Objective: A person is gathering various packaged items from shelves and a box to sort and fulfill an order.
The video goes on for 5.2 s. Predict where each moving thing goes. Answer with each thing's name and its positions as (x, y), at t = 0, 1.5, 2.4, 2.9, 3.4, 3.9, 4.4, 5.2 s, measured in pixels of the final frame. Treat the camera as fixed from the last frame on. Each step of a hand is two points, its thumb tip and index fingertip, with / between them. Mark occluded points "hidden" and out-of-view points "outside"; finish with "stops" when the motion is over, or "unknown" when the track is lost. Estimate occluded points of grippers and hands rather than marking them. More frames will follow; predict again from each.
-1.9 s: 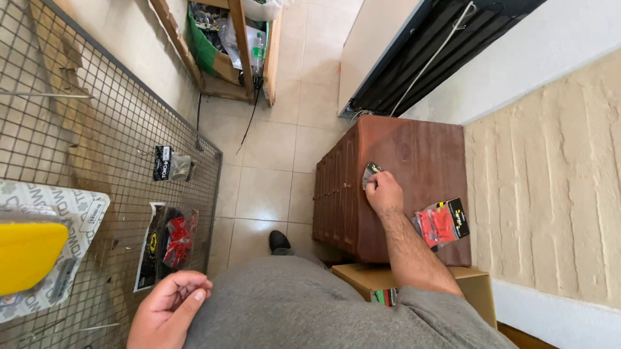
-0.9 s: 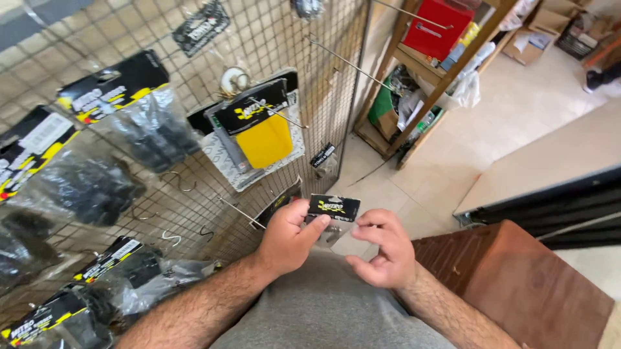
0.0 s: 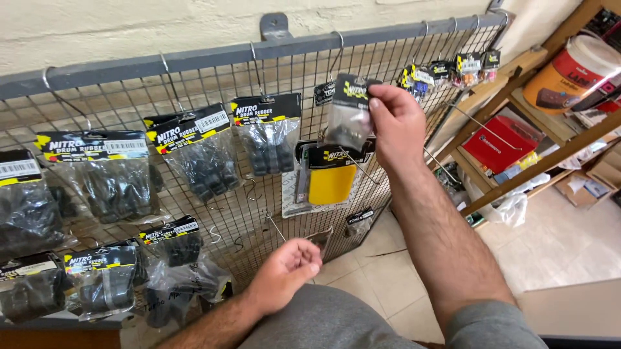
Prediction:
small clear Nitro packet with black header: (351, 111) (327, 106) hidden hidden hidden hidden hidden hidden
checkered-header Nitro packet of black parts: (365, 146) hidden hidden outside outside outside outside outside
checkered-header Nitro packet of red parts: (379, 137) hidden hidden outside outside outside stops
black-header Nitro packet of red parts: (393, 128) hidden hidden outside outside outside stops
left hand: (317, 268)/(320, 259) (295, 288)/(297, 282) (313, 319)/(324, 314) (351, 337)/(360, 333) (357, 337)/(363, 333) (342, 328)/(349, 324) (335, 332)/(342, 329) (342, 336)/(350, 334)
right hand: (374, 104)/(373, 92) (320, 139)/(316, 131) outside outside outside outside outside outside

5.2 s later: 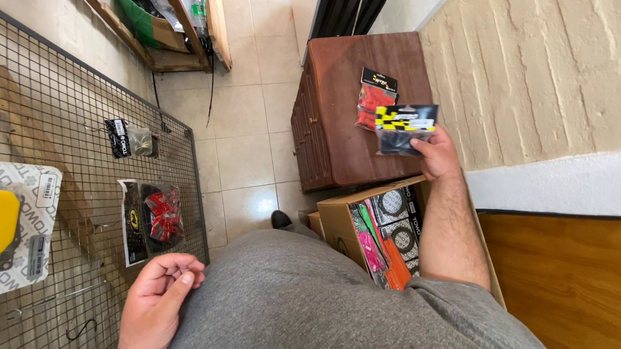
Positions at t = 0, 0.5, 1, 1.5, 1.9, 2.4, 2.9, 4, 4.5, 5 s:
checkered-header Nitro packet of black parts: (406, 130) (367, 155) (368, 150) stops
checkered-header Nitro packet of red parts: (368, 116) (368, 116) (369, 116) (410, 116) (352, 97) (120, 293) outside outside outside outside
left hand: (189, 274)/(193, 261) (184, 276)/(187, 263) (183, 275)/(186, 262) (179, 277)/(182, 265) (171, 277)/(171, 263) (110, 331)/(121, 321) outside outside outside (146, 342)/(149, 312)
right hand: (409, 143)/(417, 123) (382, 154)/(380, 152) (368, 121)/(394, 116) (418, 120)/(419, 117) (376, 117)/(381, 106) (189, 253)/(176, 247) outside (38, 337)/outside (70, 331)/(55, 329) (255, 212)/(254, 211)

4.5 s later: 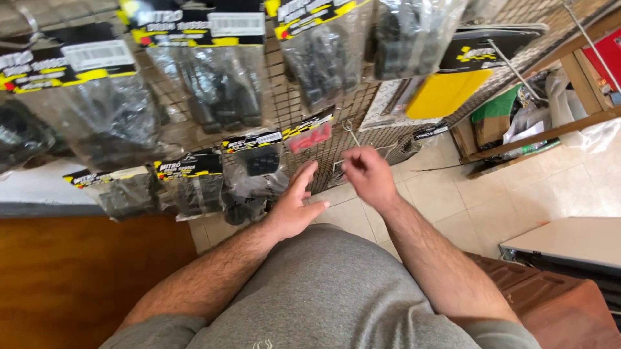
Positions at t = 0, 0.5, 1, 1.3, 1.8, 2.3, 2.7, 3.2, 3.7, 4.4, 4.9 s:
black-header Nitro packet of red parts: outside outside outside outside (588, 323) (433, 212) (356, 187) (320, 148) (317, 142) (304, 129) (304, 129)
left hand: (327, 206)/(316, 163) (405, 255)/(415, 245) (483, 293)/(495, 293) (492, 293)/(498, 293) (470, 263)/(478, 252) (418, 205)/(421, 204) (338, 183)/(342, 179) (311, 163)/(313, 158) (306, 158)/(309, 153) (367, 199)/(370, 194) (440, 244)/(449, 246)
right hand: (342, 166)/(343, 157) (451, 282)/(451, 281) outside outside (572, 331)/(599, 333) (433, 231)/(448, 207) (387, 174)/(382, 179) (347, 123)/(345, 131) (341, 119)/(339, 129) (429, 231)/(428, 227) outside

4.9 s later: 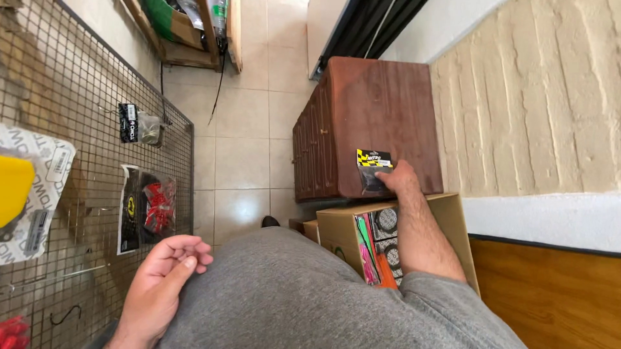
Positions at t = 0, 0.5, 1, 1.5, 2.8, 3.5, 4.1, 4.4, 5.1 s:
checkered-header Nitro packet of black parts: (375, 171) (368, 167) (230, 191) (105, 321) outside outside outside outside outside
left hand: (191, 258)/(202, 242) (205, 244)/(212, 230) (192, 258)/(180, 228) (109, 327)/(101, 312) outside outside outside outside outside
right hand: (376, 174)/(397, 169) (372, 165)/(376, 162) (239, 178)/(237, 177) (92, 299)/(103, 299) outside outside outside outside outside

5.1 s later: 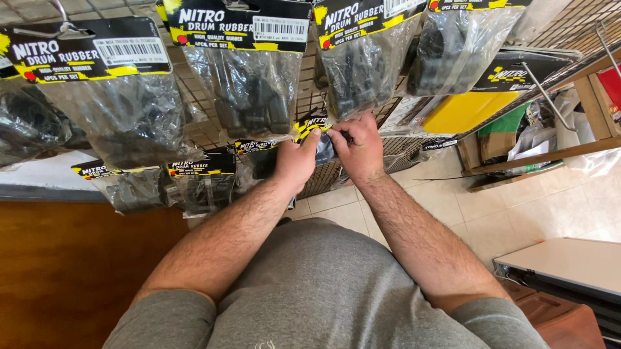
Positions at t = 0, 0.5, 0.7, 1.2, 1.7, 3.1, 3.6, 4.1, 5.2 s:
left hand: (317, 131)/(310, 124) (325, 168)/(326, 169) (337, 188)/(339, 193) (377, 229)/(381, 228) (474, 338)/(474, 343) outside outside outside outside
right hand: (329, 131)/(337, 126) (326, 141)/(323, 133) (322, 150)/(327, 136) (413, 283)/(412, 283) outside outside outside outside outside

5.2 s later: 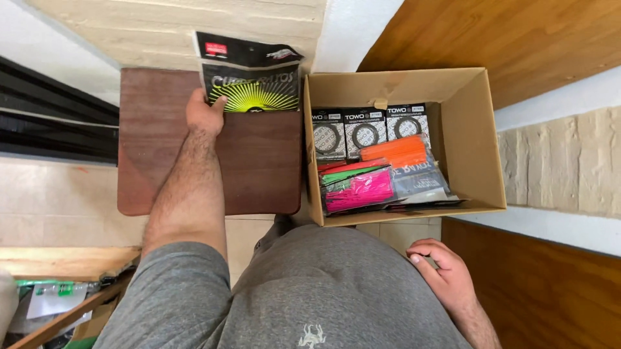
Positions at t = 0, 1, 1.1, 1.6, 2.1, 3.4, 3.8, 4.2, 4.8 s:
pack of neon yellow spoke covers: (250, 76) (285, 80) stops
pack of green spoke covers: hidden hidden hidden (388, 201) (404, 212) (254, 102) (262, 103) stops
pack of pink spoke covers: (357, 191) (357, 191) (357, 191) (357, 191) (357, 191) (357, 191) (357, 191) (364, 191) (434, 192)
left hand: (223, 97)/(214, 96) (337, 215)/(335, 205) (338, 214)/(335, 205) (356, 222)/(348, 204) (370, 200)/(375, 198) (275, 153)/(262, 129) (321, 197)/(317, 181) (341, 213)/(336, 201) (364, 222)/(328, 163)
right hand: (413, 257)/(407, 255) (396, 201)/(392, 202) (395, 200)/(392, 200) (407, 192)/(404, 190) (427, 219)/(426, 211) (411, 218)/(413, 208) (401, 210)/(391, 202) (390, 204)/(386, 203) (441, 202)/(432, 199)

